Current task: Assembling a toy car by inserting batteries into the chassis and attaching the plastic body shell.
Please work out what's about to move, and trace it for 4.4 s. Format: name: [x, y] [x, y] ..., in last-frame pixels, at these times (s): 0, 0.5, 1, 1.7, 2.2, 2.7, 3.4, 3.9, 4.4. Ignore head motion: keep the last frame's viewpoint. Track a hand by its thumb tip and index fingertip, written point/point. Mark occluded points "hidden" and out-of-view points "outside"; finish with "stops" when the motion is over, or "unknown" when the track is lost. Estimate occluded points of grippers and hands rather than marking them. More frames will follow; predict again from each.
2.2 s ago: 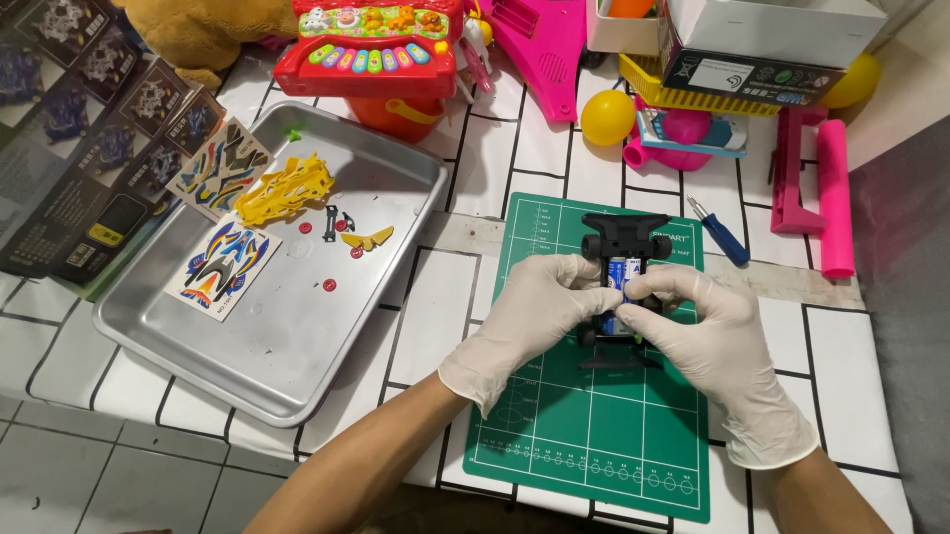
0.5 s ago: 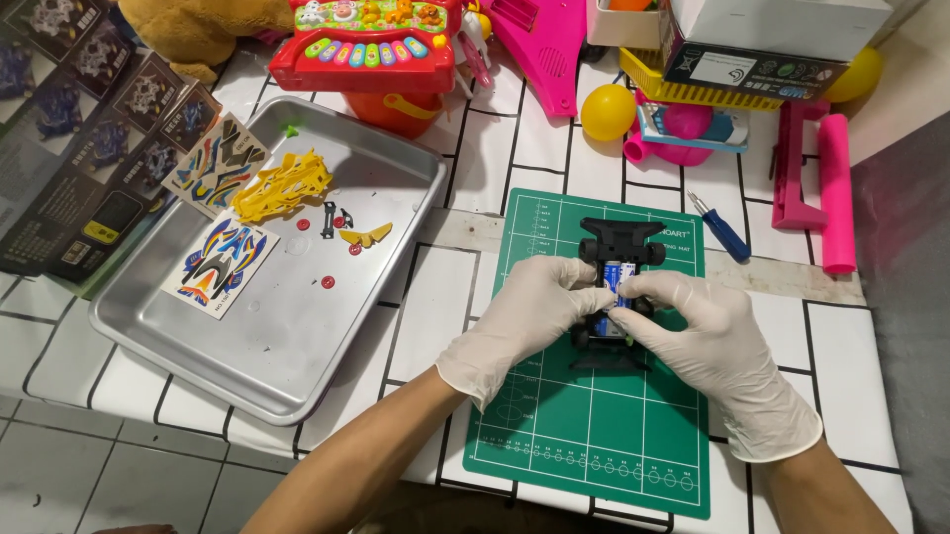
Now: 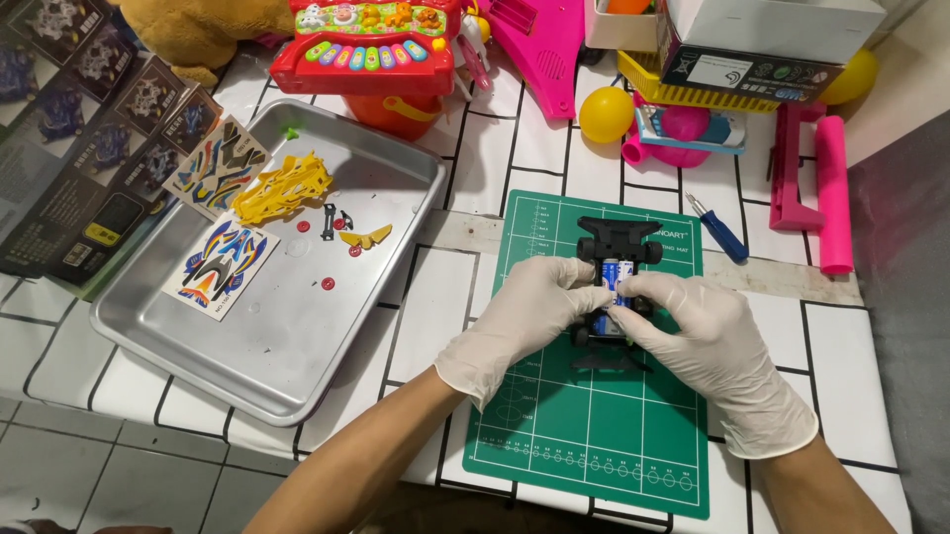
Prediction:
black toy car chassis: [613, 297] [609, 305] [605, 318] [606, 319] [607, 320] [607, 319] [611, 329] stops
blue and white AA battery: [625, 280] [608, 289] [602, 296] [606, 300] [606, 294] [602, 288] hidden hidden hidden
blue and white AA battery: [609, 282] hidden hidden [614, 312] [613, 307] [616, 298] [627, 293] stops
left hand: [619, 297]/[604, 276] [608, 310]/[600, 284] [600, 325]/[577, 305] [603, 314]/[611, 288] [602, 297]/[624, 271] [601, 303]/[599, 293] [613, 293]/[627, 264] [622, 301]/[637, 271] [622, 302]/[641, 275]
right hand: [616, 304]/[624, 286] [625, 303]/[615, 273] [614, 302]/[604, 276] [622, 298]/[607, 271] [619, 323]/[600, 281] [620, 326]/[614, 273] [630, 308]/[624, 281] [622, 306]/[623, 279] [622, 306]/[631, 282]

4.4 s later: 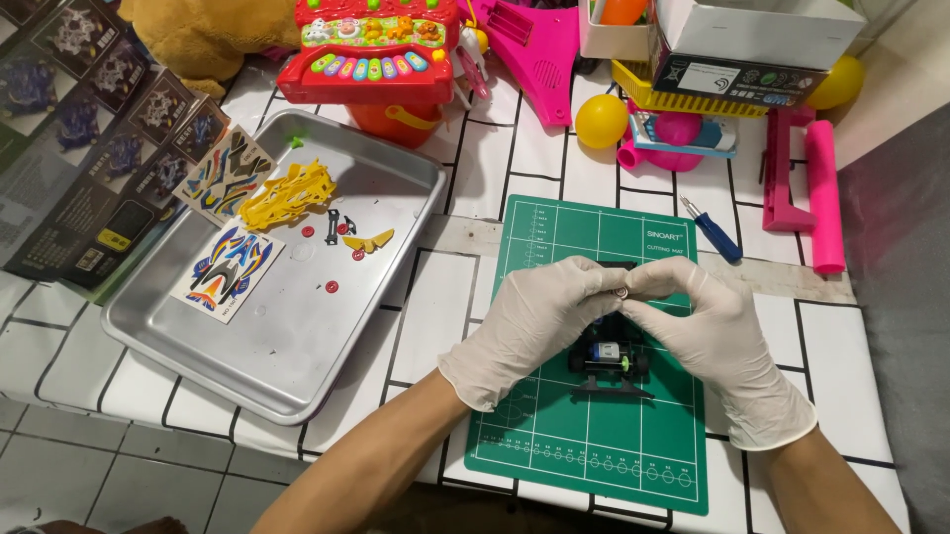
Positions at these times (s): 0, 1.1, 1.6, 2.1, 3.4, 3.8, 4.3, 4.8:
blue and white AA battery: hidden [418, 189] [411, 206] hidden [405, 207] stops
blue and white AA battery: [622, 294] [408, 166] [411, 172] stops
black battery retaining clip: [332, 225] [332, 225] [332, 225] [332, 225] [330, 223] [434, 243] [600, 274] [612, 290]
left hand: [617, 300]/[635, 273] [402, 170]/[393, 152] [394, 191]/[395, 184] [401, 200]/[400, 178] [315, 254]/[324, 261] [317, 258]/[337, 253] [598, 266]/[613, 248] [602, 282]/[611, 266]
right hand: [617, 304]/[626, 281] [637, 286]/[635, 270] [645, 288]/[641, 278] [648, 289]/[644, 274] [658, 284]/[650, 269] [657, 281]/[652, 267] [631, 304]/[649, 276] [628, 293]/[629, 297]

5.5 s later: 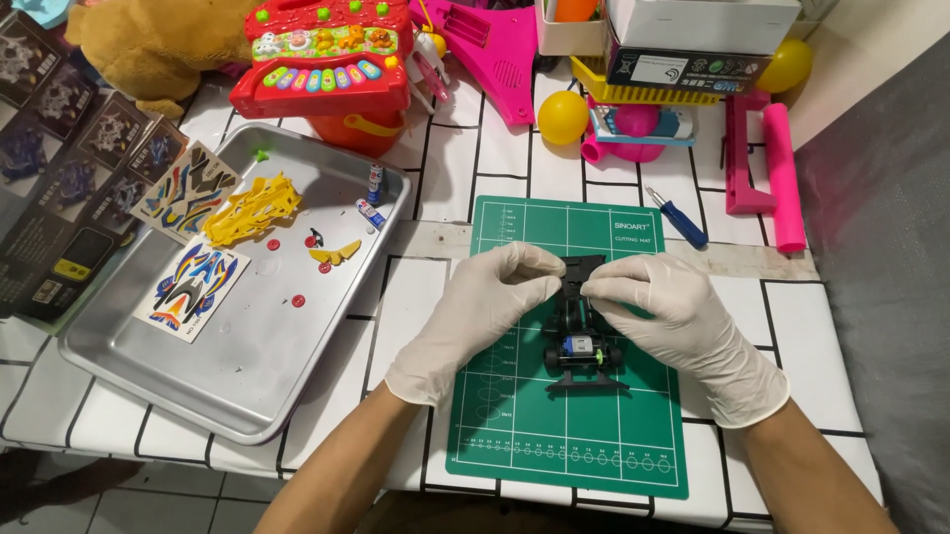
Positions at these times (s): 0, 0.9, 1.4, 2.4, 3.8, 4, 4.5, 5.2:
black battery retaining clip: [572, 285] [556, 302] [556, 298] [564, 301] [564, 296] stops
left hand: [560, 287]/[561, 268] [535, 318]/[538, 296] [537, 315]/[545, 280] [550, 318]/[562, 285] [550, 314]/[562, 282] [547, 312]/[562, 279] [556, 307]/[557, 285] [552, 312]/[561, 289]

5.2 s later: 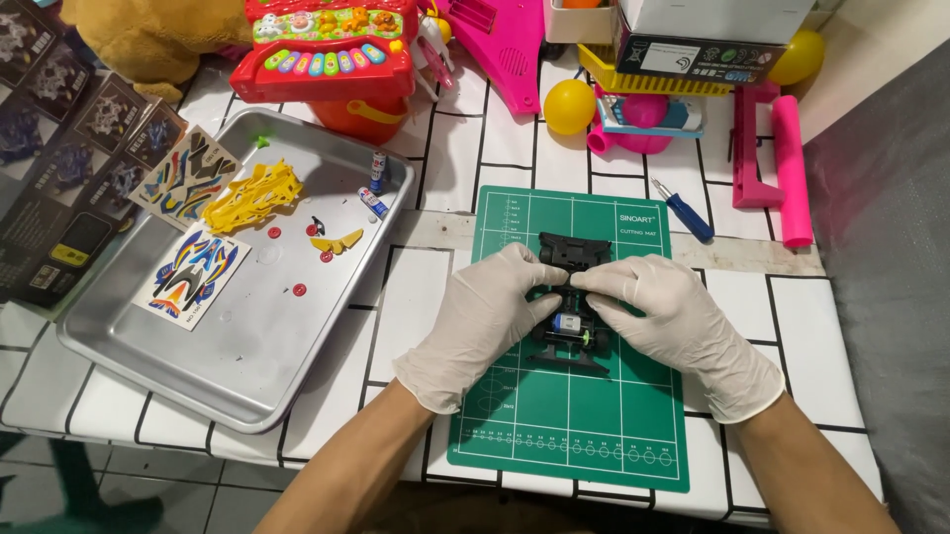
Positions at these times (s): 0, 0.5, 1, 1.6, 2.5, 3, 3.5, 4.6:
yellow plastic car body shell: [252, 199] [252, 199] [252, 199] [252, 199] [256, 198] [261, 192] [228, 149] [562, 312]
left hand: [555, 303]/[564, 280] [555, 304]/[564, 276] [558, 283]/[552, 274] [465, 216]/[469, 188] [238, 232]/[234, 194] [242, 235]/[238, 206] [163, 171]/[173, 150] [567, 237]/[568, 209]
right hand: [592, 293]/[575, 283] [612, 296]/[573, 280] [608, 278]/[585, 254] [607, 280]/[587, 233] [613, 274]/[594, 259] [615, 274]/[596, 261] [615, 276]/[595, 261] [573, 376]/[560, 251]

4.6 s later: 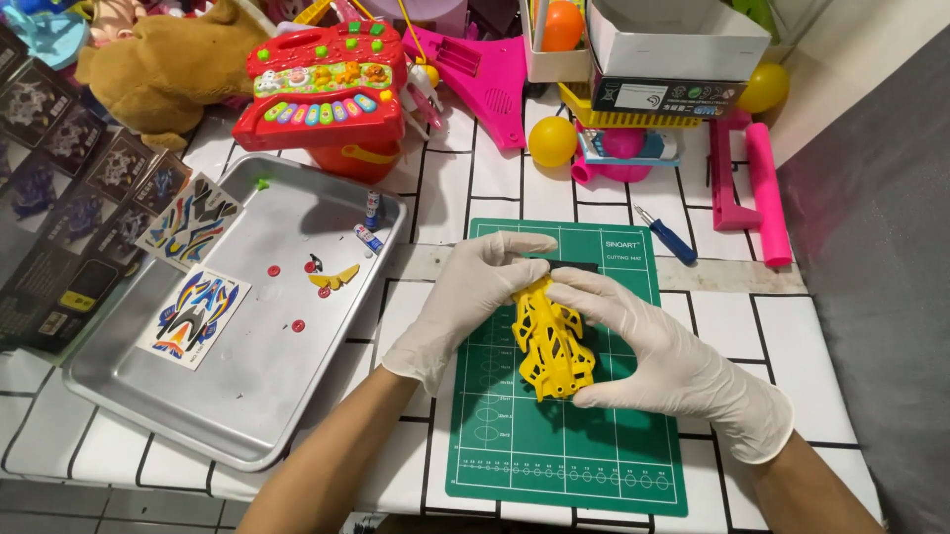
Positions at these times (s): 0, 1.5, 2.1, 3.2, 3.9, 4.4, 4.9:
black toy car chassis: [570, 273] [570, 273] [541, 328] [546, 323] [548, 334] stops
yellow plastic car body shell: [551, 340] [572, 329] [566, 324] [565, 315] [573, 322] [569, 323] [561, 321]
left hand: [552, 267]/[553, 240] [529, 275]/[533, 233] [540, 294]/[546, 244] [559, 310]/[563, 249] [567, 317]/[563, 260] [564, 317]/[561, 260] [554, 310]/[552, 259]
right hand: [563, 402]/[544, 281] [590, 391]/[573, 265] [583, 381]/[573, 261] [577, 374]/[567, 267] [598, 386]/[574, 269] [592, 381]/[570, 273] [577, 376]/[561, 268]

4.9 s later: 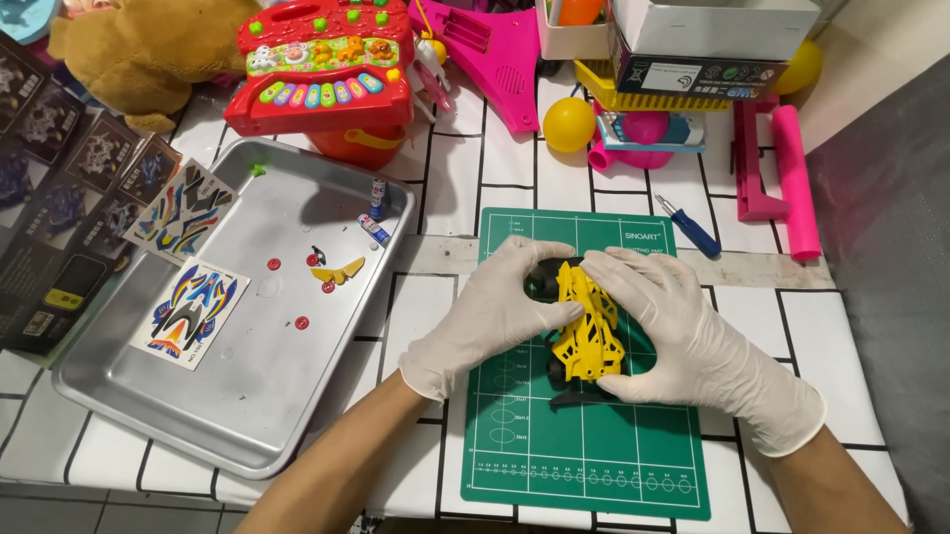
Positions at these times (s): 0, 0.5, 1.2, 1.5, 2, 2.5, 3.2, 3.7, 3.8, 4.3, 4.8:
black toy car chassis: [564, 341] [564, 357] [562, 362] [556, 363] [559, 400] stops
small black body lock piece: [319, 255] [319, 255] [319, 255] [319, 255] [319, 255] hidden hidden [482, 242] [512, 256] [588, 325] [597, 326]
left hand: [577, 310]/[572, 254] [570, 307]/[560, 256] [570, 303]/[558, 257] [569, 308]/[560, 255] [559, 284]/[539, 242] [371, 247]/[340, 262] [369, 229]/[361, 216] [495, 251]/[492, 221] [518, 267]/[519, 238] [583, 316]/[592, 284] [601, 315]/[617, 289]
right hand: [598, 379]/[585, 266] [597, 375]/[580, 266] [598, 372]/[580, 268] [593, 376]/[577, 271] [593, 379]/[576, 273] [597, 378]/[578, 274] [600, 378]/[580, 276] [600, 380]/[576, 280] [600, 384]/[578, 278] [594, 335]/[597, 311] [597, 323]/[595, 315]

